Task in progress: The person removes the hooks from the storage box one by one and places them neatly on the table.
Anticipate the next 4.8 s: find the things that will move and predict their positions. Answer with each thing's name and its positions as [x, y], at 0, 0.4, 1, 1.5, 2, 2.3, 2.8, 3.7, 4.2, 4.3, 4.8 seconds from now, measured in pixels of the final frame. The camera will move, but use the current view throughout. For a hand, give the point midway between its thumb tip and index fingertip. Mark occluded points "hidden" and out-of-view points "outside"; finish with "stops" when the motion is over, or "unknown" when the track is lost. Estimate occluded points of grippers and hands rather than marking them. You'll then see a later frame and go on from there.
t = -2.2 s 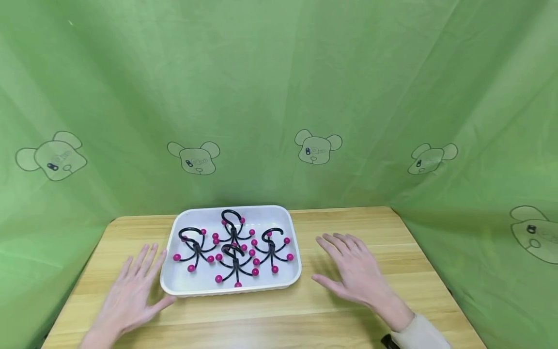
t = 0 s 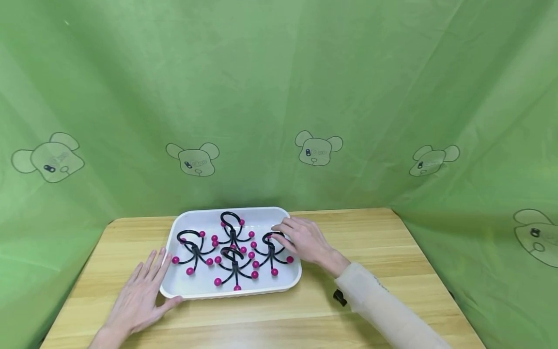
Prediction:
black hook with pink ball tips: [271, 253] [271, 253] [272, 252] [274, 239] [288, 227] [298, 223] [310, 221] [317, 224] stops
right hand: [287, 233] [286, 234] [286, 233] [290, 221] [305, 208] [315, 204] [327, 202] [335, 205] stops

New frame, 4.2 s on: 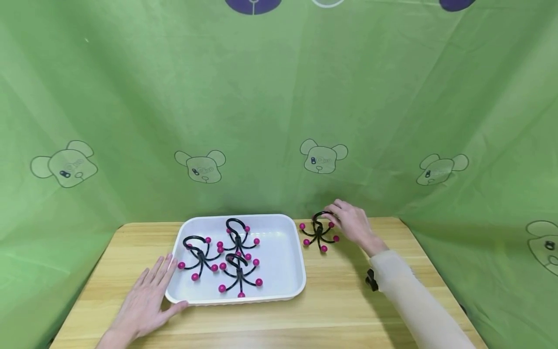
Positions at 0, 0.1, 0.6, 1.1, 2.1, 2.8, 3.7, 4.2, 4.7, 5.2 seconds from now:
black hook with pink ball tips: [240, 275] [240, 275] [240, 275] [240, 275] [240, 275] [240, 275] [240, 275] [241, 274] [247, 267] [263, 262]
right hand: [337, 214] [337, 214] [337, 211] [327, 213] [282, 234] [254, 250] [248, 257] [250, 257] [258, 248] [276, 244]

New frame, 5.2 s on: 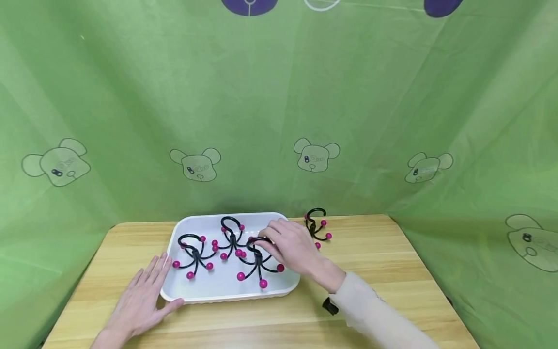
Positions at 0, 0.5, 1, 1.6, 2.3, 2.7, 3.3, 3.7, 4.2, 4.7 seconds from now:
black hook with pink ball tips: [259, 259] [278, 255] [305, 256] [333, 258] [351, 251] [354, 242] [353, 230] [350, 226] stops
right hand: [271, 240] [292, 234] [321, 236] [349, 237] [369, 232] [373, 224] [371, 211] [368, 209] stops

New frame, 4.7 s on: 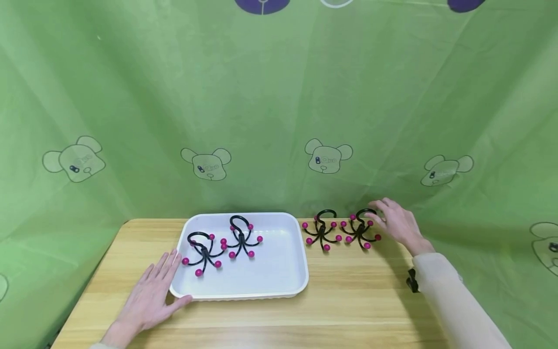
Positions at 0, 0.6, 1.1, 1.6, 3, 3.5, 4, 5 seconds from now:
right hand: [379, 210] [372, 211] [343, 218] [311, 223] [259, 216] [252, 217] [251, 218] [256, 220]

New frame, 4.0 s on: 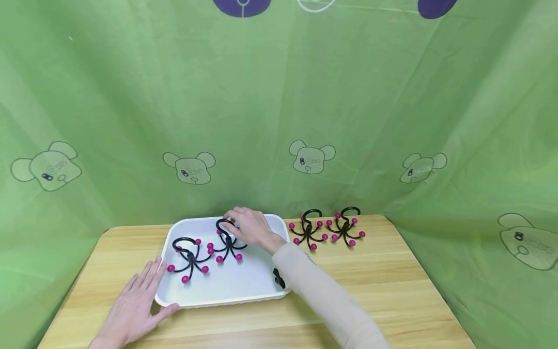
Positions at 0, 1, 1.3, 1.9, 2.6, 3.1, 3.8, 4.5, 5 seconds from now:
black hook with pink ball tips: [228, 243] [233, 242] [234, 244] [244, 246] [264, 251] [286, 251] [316, 255] [319, 264] [319, 264]
right hand: [237, 220] [243, 223] [246, 225] [257, 226] [284, 231] [306, 231] [336, 235] [338, 246] [337, 246]

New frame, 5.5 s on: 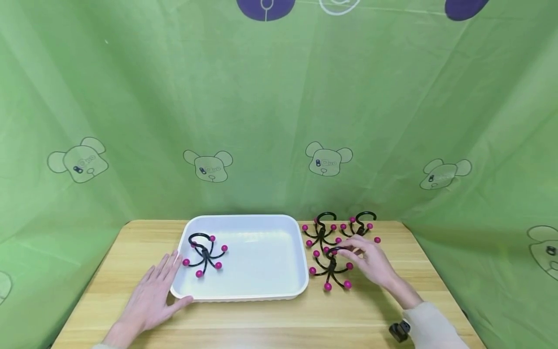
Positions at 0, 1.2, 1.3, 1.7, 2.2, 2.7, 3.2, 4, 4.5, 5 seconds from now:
right hand: [351, 249] [321, 235] [315, 235] [290, 237] [261, 236] [239, 234] [220, 233] [210, 235] [211, 237] [218, 239]

